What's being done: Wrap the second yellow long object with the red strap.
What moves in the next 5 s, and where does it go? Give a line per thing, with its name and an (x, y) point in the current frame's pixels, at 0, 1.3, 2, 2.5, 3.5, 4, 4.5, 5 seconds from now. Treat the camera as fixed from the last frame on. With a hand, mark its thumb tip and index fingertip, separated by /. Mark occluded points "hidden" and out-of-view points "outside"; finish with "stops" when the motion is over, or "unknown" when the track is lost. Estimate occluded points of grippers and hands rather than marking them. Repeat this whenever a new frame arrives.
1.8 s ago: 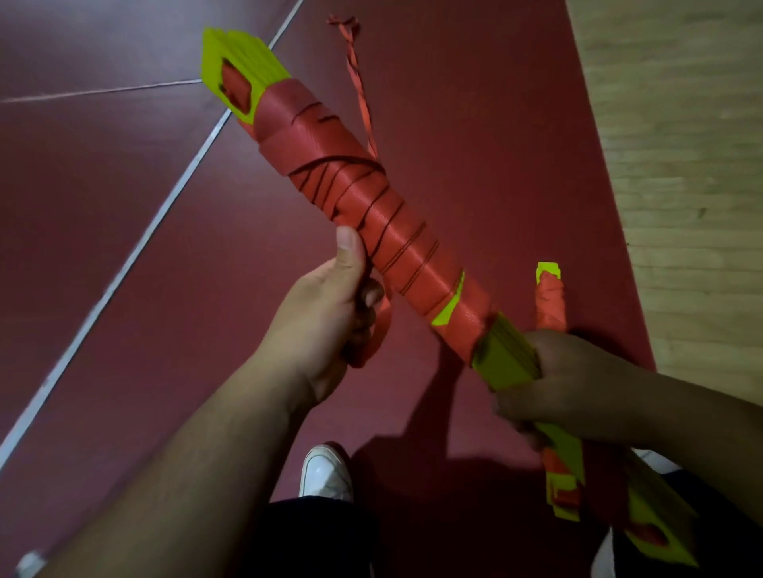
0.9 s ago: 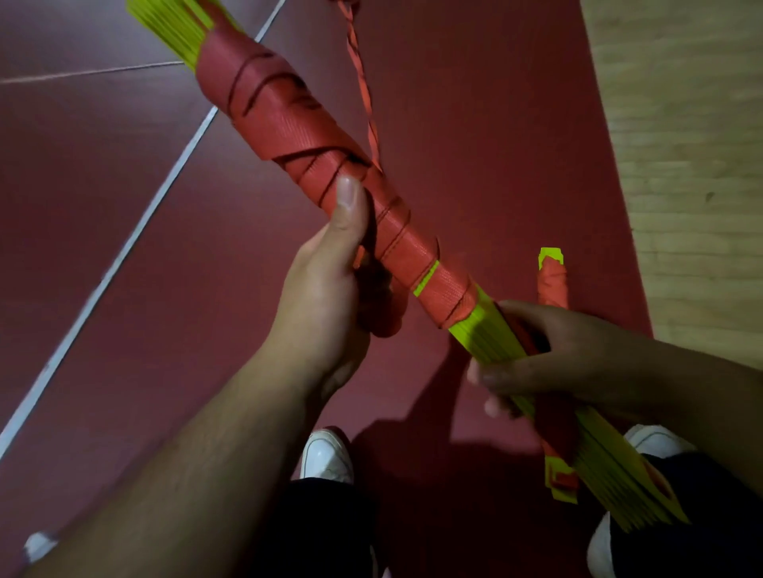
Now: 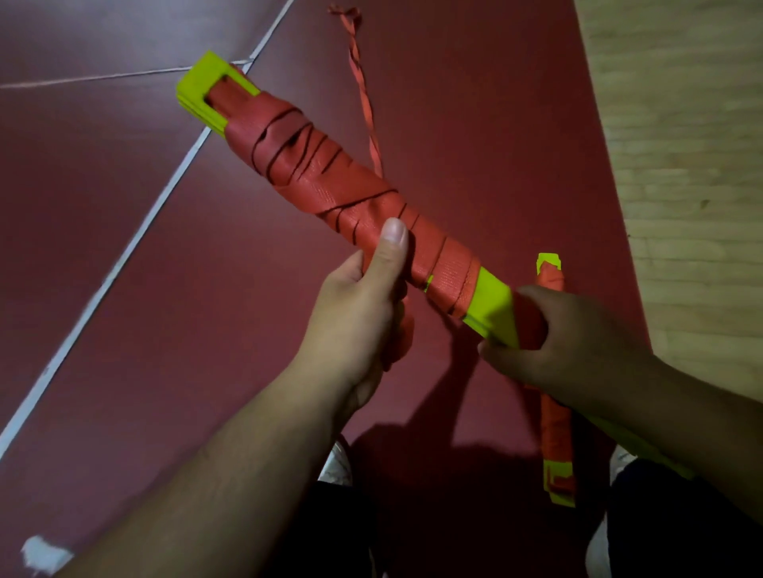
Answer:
yellow slat bundle wrapped in red: (423, 260) (460, 218) (435, 252) (407, 256) (452, 217) (431, 223) (390, 240) (404, 231)
red woven strap: (399, 304) (401, 220) (386, 250) (388, 287) (395, 224) (394, 259) (371, 258) (381, 248)
left hand: (399, 220)/(394, 269) (409, 238)/(430, 255) (424, 216)/(416, 272) (367, 207)/(386, 246) (387, 240)/(419, 241) (449, 254)/(427, 290) (403, 226)/(408, 267) (415, 233)/(401, 297)
right hand: (476, 349)/(497, 325) (494, 335)/(503, 330) (477, 358)/(491, 330) (478, 364)/(464, 332) (490, 335)/(494, 319) (474, 333)/(497, 314) (466, 364)/(474, 302) (482, 348)/(497, 320)

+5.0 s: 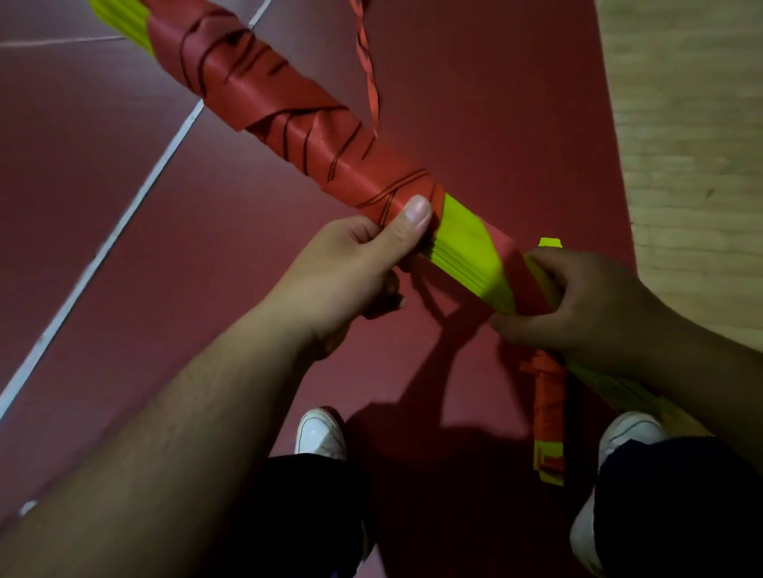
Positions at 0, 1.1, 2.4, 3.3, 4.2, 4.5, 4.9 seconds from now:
yellow slat bundle wrapped in red: (411, 200) (455, 177) (443, 205) (442, 190) (445, 195) (438, 203) (430, 202)
red woven strap: (387, 217) (427, 216) (411, 205) (409, 236) (398, 225) (408, 243) (387, 234)
left hand: (425, 200)/(406, 269) (449, 239)/(454, 243) (433, 187)/(438, 252) (383, 276)/(428, 271) (447, 225)/(438, 256) (485, 209)/(468, 245) (459, 206)/(448, 255)
right hand: (487, 324)/(502, 297) (487, 296)/(528, 272) (487, 331)/(495, 306) (493, 305)/(518, 281) (472, 298)/(498, 262) (461, 327)/(493, 294) (473, 362)/(480, 345)

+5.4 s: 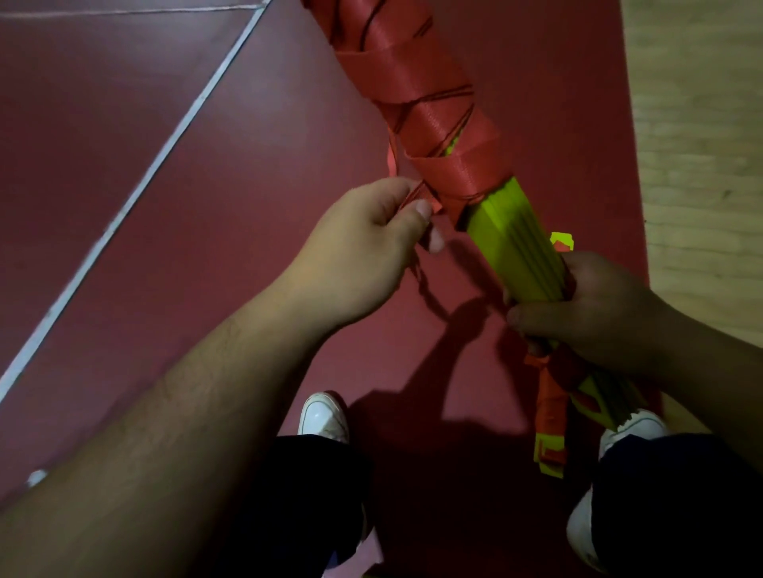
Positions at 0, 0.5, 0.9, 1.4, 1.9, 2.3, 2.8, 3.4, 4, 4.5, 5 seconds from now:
yellow slat bundle wrapped in red: (467, 173) (476, 173) (453, 192) (440, 191) (453, 180) (470, 172) (472, 173) (444, 205) (469, 184) (481, 178) (451, 205)
red woven strap: (423, 197) (430, 209) (413, 216) (407, 197) (412, 203) (423, 203) (435, 216) (419, 233) (413, 207) (444, 209) (428, 234)
left hand: (419, 204)/(435, 233) (471, 236)/(454, 251) (479, 179)/(438, 255) (455, 175)/(419, 248) (460, 175)/(425, 251) (418, 235)/(443, 235) (411, 266)/(448, 263) (473, 202)/(441, 271) (453, 189)/(436, 247) (442, 253)/(457, 254) (499, 202)/(464, 268)
right hand: (508, 313)/(511, 307) (497, 304)/(507, 314) (457, 326)/(487, 318) (499, 368)/(481, 342) (492, 316)/(522, 306) (495, 289)/(527, 276) (487, 300)/(513, 295) (462, 342)/(498, 288) (510, 323)/(518, 322) (513, 299)/(529, 292) (476, 316)/(507, 285)

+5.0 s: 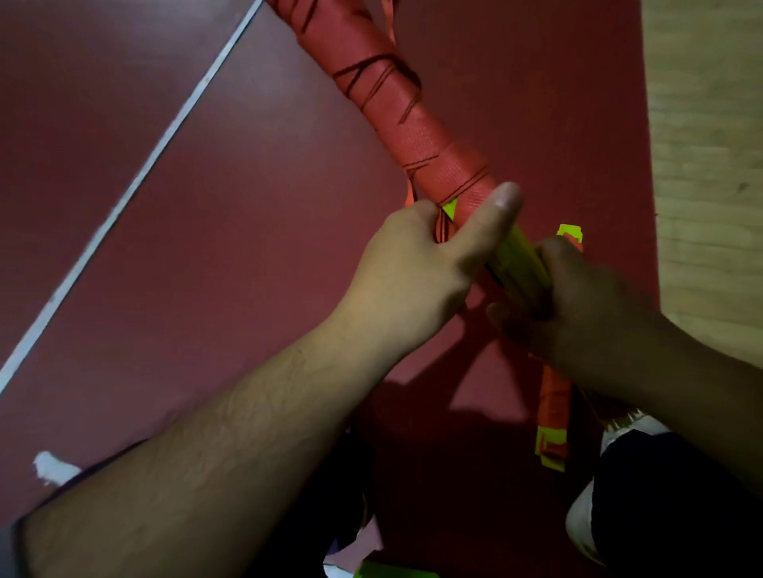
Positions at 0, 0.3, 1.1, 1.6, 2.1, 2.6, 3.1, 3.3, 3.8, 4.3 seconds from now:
yellow slat bundle wrapped in red: (463, 191) (462, 185) (478, 156) (482, 156) (444, 169) (473, 170) (495, 141) (491, 143) (439, 179) (485, 174)
red woven strap: (439, 220) (429, 190) (451, 208) (448, 199) (405, 202) (434, 196) (446, 192) (445, 205) (410, 203) (439, 202)
left hand: (514, 187)/(475, 256) (474, 168)/(437, 236) (440, 236)/(467, 262) (464, 221)/(462, 243) (474, 150)/(446, 227) (485, 174)/(449, 247) (397, 232)/(466, 215) (416, 263)/(473, 235) (475, 145)/(427, 227) (489, 168)/(456, 229)
right hand: (485, 307)/(518, 276) (488, 332)/(492, 268) (516, 281)/(545, 248) (517, 276)/(550, 243) (487, 305)/(509, 232) (529, 304)/(553, 308) (529, 275)/(546, 277) (531, 270)/(548, 268) (491, 297)/(505, 262) (518, 362)/(508, 331)

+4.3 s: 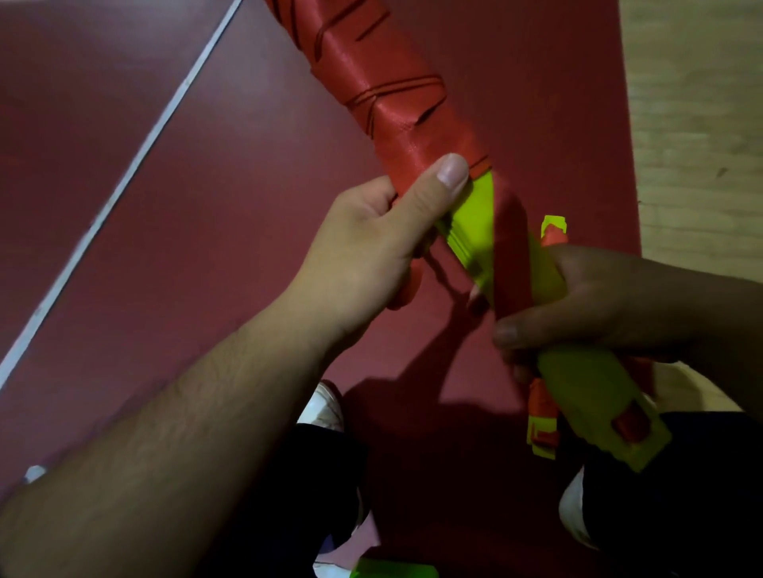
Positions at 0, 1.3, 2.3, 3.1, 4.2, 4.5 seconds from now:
yellow slat bundle wrapped in red: (447, 167) (430, 167) (441, 160) (434, 176) (407, 192) (407, 162)
red woven strap: (403, 197) (391, 208) (387, 188) (393, 207) (379, 205) (368, 184)
left hand: (450, 161)/(422, 224) (457, 187)/(445, 225) (454, 166)/(425, 217) (459, 189)/(434, 233) (453, 168)/(413, 251) (436, 151)/(406, 225)
right hand: (488, 352)/(480, 323) (488, 269)/(522, 239) (493, 324)/(487, 316) (481, 299)/(505, 297) (469, 307)/(493, 275) (482, 325)/(476, 285)

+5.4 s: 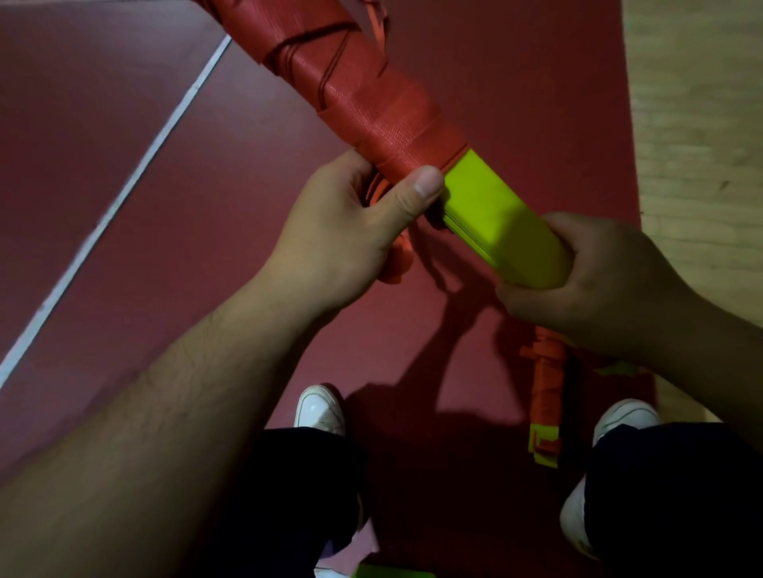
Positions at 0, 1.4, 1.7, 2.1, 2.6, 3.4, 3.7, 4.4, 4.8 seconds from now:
yellow slat bundle wrapped in red: (429, 155) (420, 166) (475, 167) (473, 174) (447, 197) (459, 175) (440, 194) (453, 187) (431, 200)
red woven strap: (379, 191) (379, 190) (425, 194) (419, 191) (408, 221) (410, 204) (411, 221) (407, 216) (403, 233)
left hand: (428, 171)/(423, 198) (428, 164)/(420, 222) (472, 191)/(467, 226) (474, 180)/(427, 245) (466, 188)/(433, 263) (459, 182)/(439, 258) (484, 187)/(449, 264) (473, 198)/(457, 248) (462, 213)/(447, 266)
right hand: (493, 295)/(519, 265) (478, 307)/(486, 275) (547, 353)/(483, 328) (485, 317)/(515, 321) (470, 314)/(490, 304) (505, 297)/(510, 275) (489, 297)/(509, 265) (497, 322)/(513, 305) (484, 302)/(508, 266)

